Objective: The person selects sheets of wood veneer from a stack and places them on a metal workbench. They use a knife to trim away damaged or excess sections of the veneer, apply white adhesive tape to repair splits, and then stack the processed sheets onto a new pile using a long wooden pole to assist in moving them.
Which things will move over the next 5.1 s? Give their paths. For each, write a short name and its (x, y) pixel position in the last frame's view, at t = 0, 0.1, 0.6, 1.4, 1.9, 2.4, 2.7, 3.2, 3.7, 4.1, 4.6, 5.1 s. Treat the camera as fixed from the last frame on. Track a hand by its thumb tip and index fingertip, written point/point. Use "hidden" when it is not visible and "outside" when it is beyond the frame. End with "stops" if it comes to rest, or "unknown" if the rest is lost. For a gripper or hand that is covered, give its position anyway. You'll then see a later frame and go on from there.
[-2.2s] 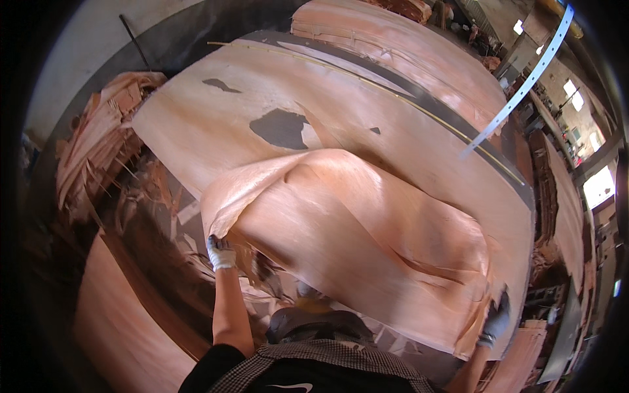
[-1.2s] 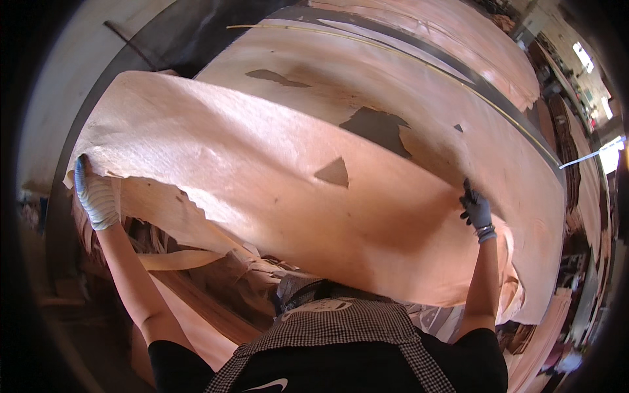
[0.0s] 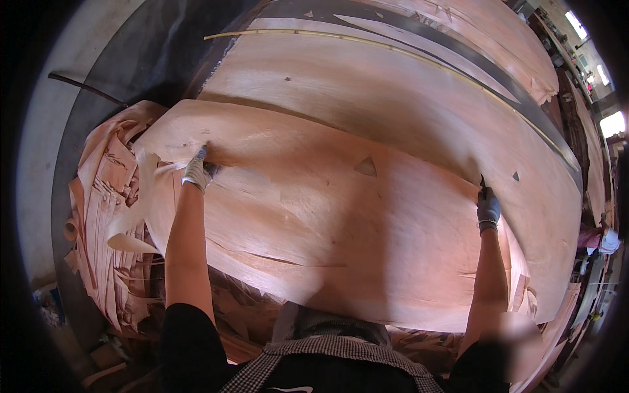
large thin wood veneer sheet: (329, 216) (317, 210) (329, 210) (411, 235) (336, 218) stops
small dark knife: (484, 186) (474, 177) (476, 182) (528, 228) (456, 208) (436, 210) (292, 141) (347, 205) (394, 240) (514, 245) (432, 200) (286, 114)
left hand: (204, 146)/(208, 145) (189, 144)/(188, 140) (251, 141)/(225, 126) (401, 204)/(404, 181) (426, 228)/(433, 210) (233, 120)/(229, 109) (232, 122)/(226, 108) (222, 121)/(222, 105) (405, 212)/(400, 192) (402, 211)/(402, 191) (409, 213)/(402, 194) (249, 123)/(232, 99)
right hand: (482, 191)/(484, 191) (471, 184)/(474, 183) (473, 186)/(477, 177) (526, 227)/(522, 234) (455, 218)/(453, 208) (431, 216)/(431, 219) (296, 146)/(301, 146) (351, 206)/(350, 198) (406, 247)/(405, 242) (514, 244)/(514, 238) (438, 206)/(436, 201) (294, 121)/(294, 112)

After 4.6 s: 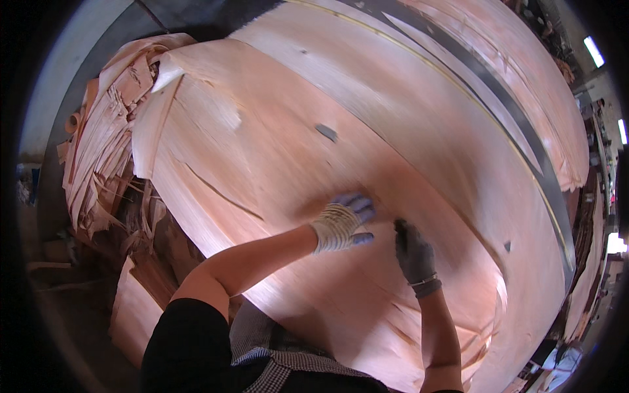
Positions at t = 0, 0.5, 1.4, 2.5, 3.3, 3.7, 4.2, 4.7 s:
large thin wood veneer sheet: (305, 216) (305, 216) (305, 216) (378, 270) (310, 278) (306, 273) (282, 258) (284, 260)
small dark knife: (400, 230) (287, 85) (428, 197) (471, 369) outside outside (420, 376) (399, 325)
left hand: (368, 232)/(370, 209) (253, 83)/(247, 56) (406, 199)/(415, 180) (400, 196)/(401, 180) (240, 273)/(248, 255) (209, 218)/(201, 202) (263, 134)/(270, 116) (186, 157)/(189, 147)
right hand: (404, 239)/(404, 232) (292, 94)/(297, 86) (439, 209)/(437, 201) (473, 359)/(472, 361) outside outside (414, 381)/(423, 374) (391, 330)/(407, 322)

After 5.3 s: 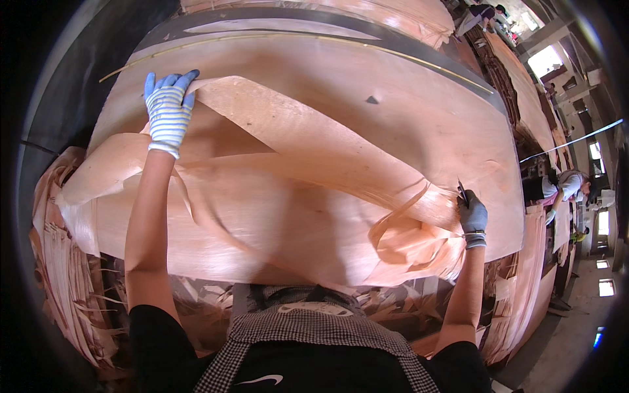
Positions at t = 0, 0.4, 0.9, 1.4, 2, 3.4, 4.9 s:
large thin wood veneer sheet: (290, 187) (372, 146) (348, 157) (357, 139) (362, 127) (362, 127) (286, 178)
small dark knife: (462, 193) (460, 156) (439, 124) (451, 121) (334, 83) (414, 139) (518, 209)
left hand: (189, 93)/(194, 72) (278, 63)/(282, 53) (330, 69)/(330, 58) (361, 105)/(359, 89) (331, 85)/(329, 72) (368, 111)/(368, 107) (287, 225)/(297, 212)
right hand: (458, 198)/(462, 195) (463, 161)/(466, 161) (442, 127)/(444, 128) (451, 126)/(452, 121) (341, 89)/(343, 89) (413, 137)/(412, 132) (523, 206)/(521, 205)

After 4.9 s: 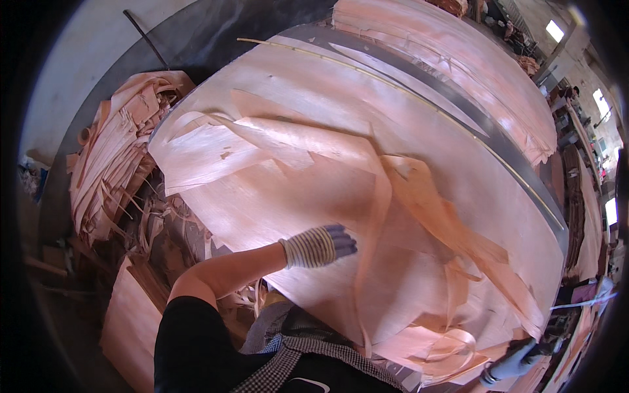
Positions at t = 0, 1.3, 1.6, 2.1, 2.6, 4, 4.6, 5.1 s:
large thin wood veneer sheet: (359, 216) (268, 182) (261, 178) (266, 209) (263, 217) (267, 177) (269, 192) (269, 192)
small dark knife: (529, 344) (355, 195) (347, 178) (380, 231) (404, 255) (340, 127) (279, 108) hidden
left hand: (336, 254)/(350, 249) (208, 132)/(208, 112) (202, 129)/(205, 124) (186, 148)/(201, 149) (210, 146)/(216, 144) (274, 113)/(282, 107) (268, 102)/(273, 91) (286, 119)/(293, 113)
right hand: (534, 342)/(533, 341) (347, 198)/(365, 198) (334, 191)/(341, 194) (375, 232)/(380, 235) (395, 257)/(401, 259) (341, 130)/(345, 129) (281, 114)/(285, 116) (280, 141)/(285, 145)

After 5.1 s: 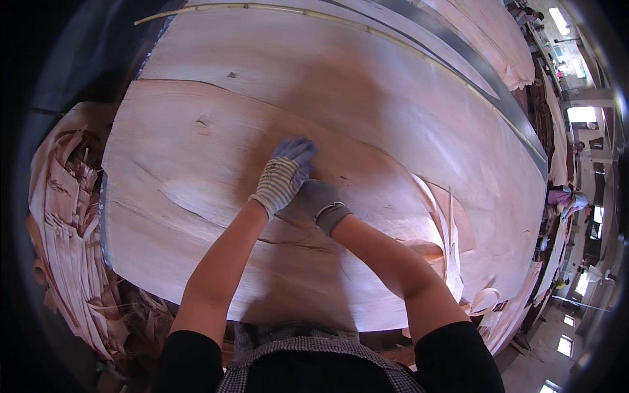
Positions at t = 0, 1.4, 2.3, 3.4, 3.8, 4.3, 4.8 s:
large thin wood veneer sheet: (275, 216) (275, 216) (263, 227) (331, 267) (332, 299) (254, 312) (179, 332)
small dark knife: hidden (431, 190) (378, 372) hidden hidden hidden (148, 258)
left hand: (303, 161)/(309, 145) (304, 167)/(308, 152) (290, 163)/(281, 134) (220, 358)/(219, 346) (142, 324)/(142, 315) (102, 255)/(106, 245) (96, 169)/(102, 164)
right hand: (302, 190)/(307, 190) (422, 199)/(429, 192) (378, 361)/(377, 364) (323, 370)/(327, 363) (279, 363)/(282, 358) (232, 340)/(238, 342) (155, 265)/(157, 261)

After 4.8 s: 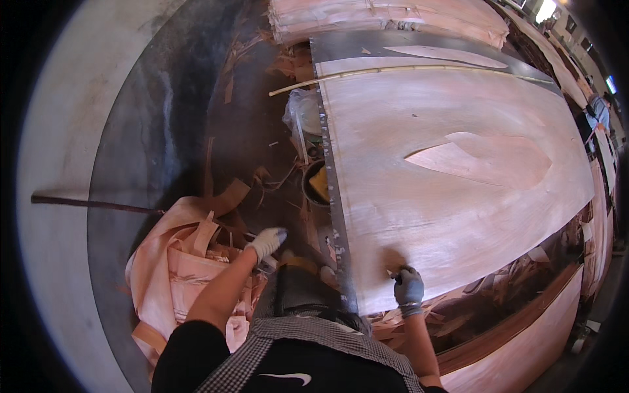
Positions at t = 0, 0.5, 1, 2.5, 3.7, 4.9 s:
small dark knife: (394, 276) (343, 252) (297, 140) hidden (432, 184) outside
white adhesive tape strip: hidden (307, 154) (281, 179) (305, 388) (418, 174) (447, 356)
left hand: (283, 235)/(284, 230) (293, 129)/(293, 131) (252, 213)/(260, 212) (304, 258)/(310, 257) (396, 169)/(400, 142) (431, 246)/(438, 235)
right hand: (405, 275)/(405, 271) (342, 253)/(344, 244) (298, 134)/(294, 137) (340, 372)/(344, 374) (423, 184)/(421, 188) (473, 392)/(470, 392)

